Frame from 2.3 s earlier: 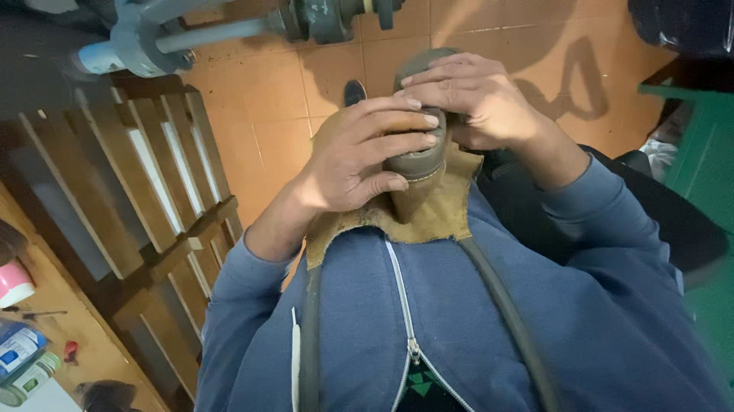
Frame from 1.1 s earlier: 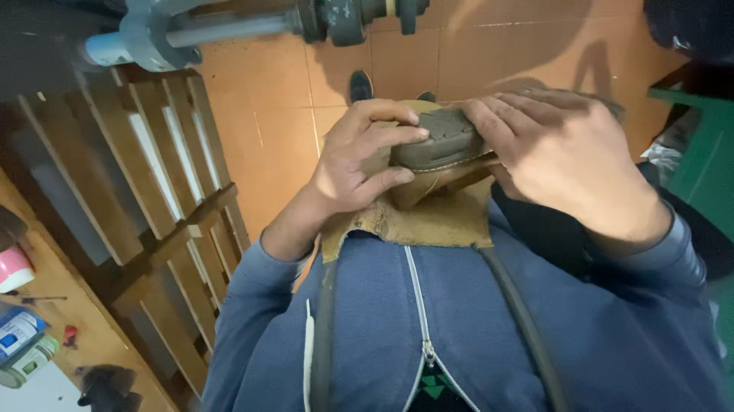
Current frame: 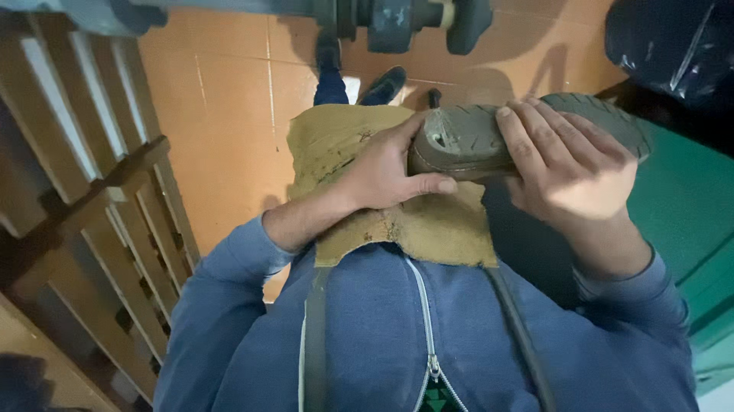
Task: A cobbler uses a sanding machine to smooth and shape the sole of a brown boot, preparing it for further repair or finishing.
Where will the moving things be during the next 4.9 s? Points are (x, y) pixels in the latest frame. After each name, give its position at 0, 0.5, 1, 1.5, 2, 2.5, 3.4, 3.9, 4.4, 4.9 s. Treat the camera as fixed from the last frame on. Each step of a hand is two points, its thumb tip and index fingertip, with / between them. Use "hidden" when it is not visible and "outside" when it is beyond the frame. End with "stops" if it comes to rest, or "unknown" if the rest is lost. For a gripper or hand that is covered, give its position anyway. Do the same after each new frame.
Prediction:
brown boot: (510, 140) (531, 107) (538, 91) (538, 88) (534, 88) (538, 88) (537, 83) (537, 84) (534, 84) (529, 86)
left hand: (456, 191)/(448, 122) (466, 149)/(464, 98) (469, 132)/(464, 94) (469, 124)/(462, 90) (468, 117)/(457, 85) (475, 114)/(464, 93) (474, 112)/(467, 85) (476, 120)/(466, 85) (471, 117)/(462, 82) (465, 117)/(461, 82)
right hand: (515, 154)/(501, 116) (545, 113)/(522, 74) (541, 106)/(528, 53) (539, 99)/(530, 53) (523, 110)/(526, 51) (550, 107)/(534, 59) (539, 93)/(530, 51) (544, 93)/(533, 54) (534, 97)/(528, 52) (522, 98)/(526, 53)

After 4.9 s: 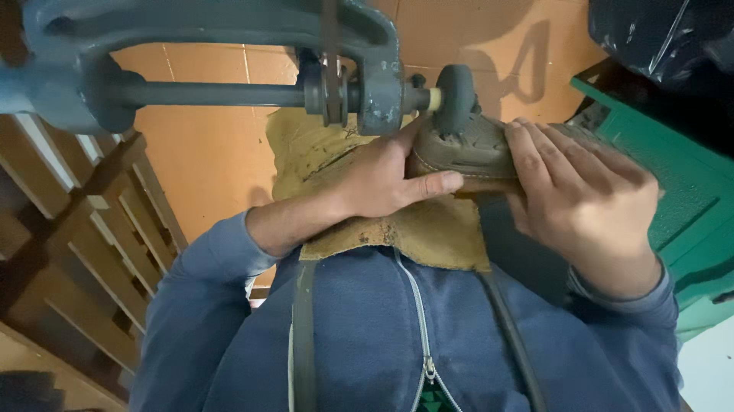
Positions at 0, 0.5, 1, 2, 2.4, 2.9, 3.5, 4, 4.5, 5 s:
brown boot: (516, 158) (518, 149) (532, 183) (501, 193) (501, 192) (514, 179) (520, 165) (516, 155) (520, 158) (525, 172)
left hand: (456, 185)/(450, 134) (461, 171)/(454, 130) (467, 224)/(470, 145) (420, 163)/(450, 147) (417, 159)/(442, 159) (458, 218)/(462, 144) (462, 197)/(451, 144) (460, 177)/(449, 131) (462, 183)/(453, 133) (468, 209)/(463, 138)
right hand: (509, 174)/(514, 131) (522, 162)/(514, 123) (541, 201)/(524, 169) (489, 211)/(474, 182) (446, 208)/(472, 163) (489, 192)/(496, 149) (494, 184)/(504, 130) (495, 176)/(502, 117) (494, 178)/(502, 124) (513, 189)/(510, 140)

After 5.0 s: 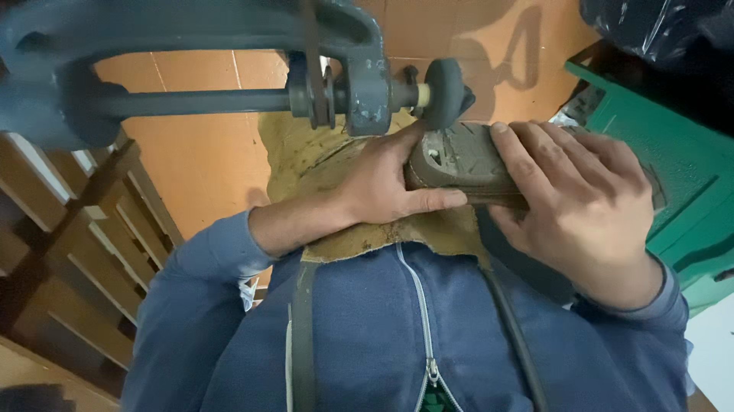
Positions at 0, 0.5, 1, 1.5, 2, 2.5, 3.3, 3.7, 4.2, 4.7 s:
left hand: (460, 204)/(453, 133) (456, 191)/(442, 141) (454, 177)/(443, 127) (457, 191)/(444, 141) (447, 202)/(465, 137) (423, 153)/(457, 137) (451, 218)/(452, 133) (461, 204)/(455, 139) (465, 185)/(456, 128) (464, 184)/(454, 141)
right hand: (504, 183)/(499, 133) (497, 177)/(495, 123) (485, 170)/(492, 120) (486, 173)/(495, 127) (474, 196)/(491, 151) (477, 188)/(472, 155) (481, 179)/(485, 143) (487, 170)/(492, 132) (494, 161)/(494, 121) (493, 161)/(494, 122)

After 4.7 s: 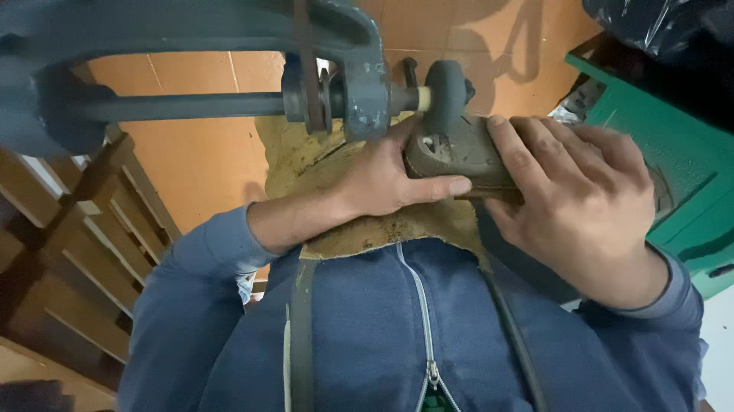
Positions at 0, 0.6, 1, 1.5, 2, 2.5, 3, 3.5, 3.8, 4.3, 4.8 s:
brown boot: (521, 160) (527, 172) (524, 172) (527, 157) (532, 152) (527, 143) (532, 159) (520, 148) (520, 158) (511, 162) (518, 164)
left hand: (466, 189)/(455, 142) (468, 215)/(460, 150) (466, 215)/(463, 148) (471, 188)/(463, 136) (475, 182)/(467, 138) (478, 165)/(467, 145) (472, 214)/(464, 143) (461, 214)/(462, 124) (436, 184)/(467, 126) (441, 184)/(467, 135) (463, 199)/(457, 136)
right hand: (496, 166)/(497, 126) (499, 180)/(501, 140) (503, 186)/(500, 139) (505, 165)/(505, 125) (510, 164)/(504, 118) (495, 157)/(502, 113) (505, 179)/(506, 133) (492, 166)/(490, 139) (491, 175)/(494, 152) (492, 180)/(487, 151) (492, 179)/(503, 131)

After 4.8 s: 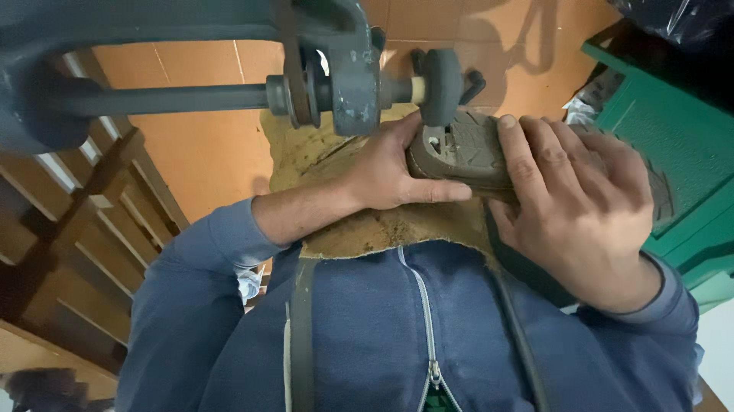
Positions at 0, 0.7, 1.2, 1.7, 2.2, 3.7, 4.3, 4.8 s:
brown boot: (523, 160) (465, 142) (458, 161) (444, 167) (435, 165) (522, 167) (522, 159) (521, 159)
left hand: (465, 198)/(460, 131) (440, 209)/(435, 121) (443, 230)/(448, 154) (440, 234)/(460, 171) (439, 233)/(452, 164) (468, 217)/(467, 130) (462, 204)/(446, 145) (462, 200)/(454, 129)
right hand: (495, 177)/(507, 125) (484, 146)/(470, 103) (462, 154)/(447, 126) (453, 155)/(435, 127) (436, 159)/(413, 129) (503, 185)/(510, 134) (506, 179)/(503, 122) (511, 178)/(507, 124)

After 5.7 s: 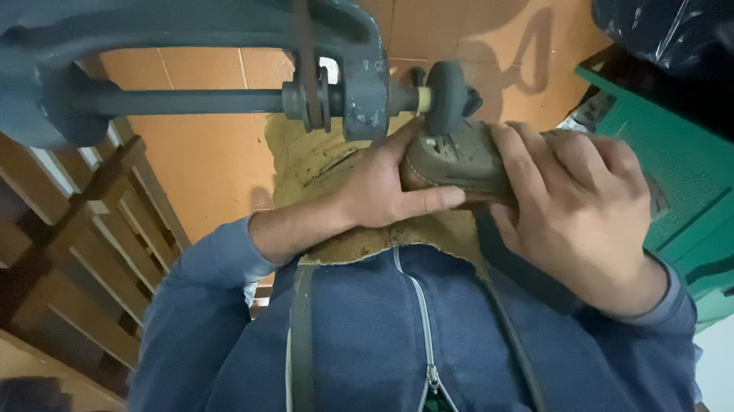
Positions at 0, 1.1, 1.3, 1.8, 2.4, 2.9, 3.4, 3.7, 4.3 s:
brown boot: (516, 166) (528, 166) (526, 164) (520, 158) (519, 153) (518, 151) (527, 152) (521, 150) (514, 148)
left hand: (458, 201)/(446, 136) (460, 200)/(451, 145) (456, 194)/(451, 141) (450, 182)/(445, 132) (451, 176)/(439, 136) (451, 177)/(439, 137) (465, 176)/(454, 140) (456, 176)/(444, 132) (448, 176)/(435, 141)
right hand: (506, 180)/(501, 132) (506, 181)/(510, 132) (502, 185)/(508, 130) (494, 175)/(505, 125) (497, 172)/(502, 119) (498, 169)/(503, 120) (493, 176)/(514, 123) (504, 168)/(509, 124) (493, 167)/(497, 116)

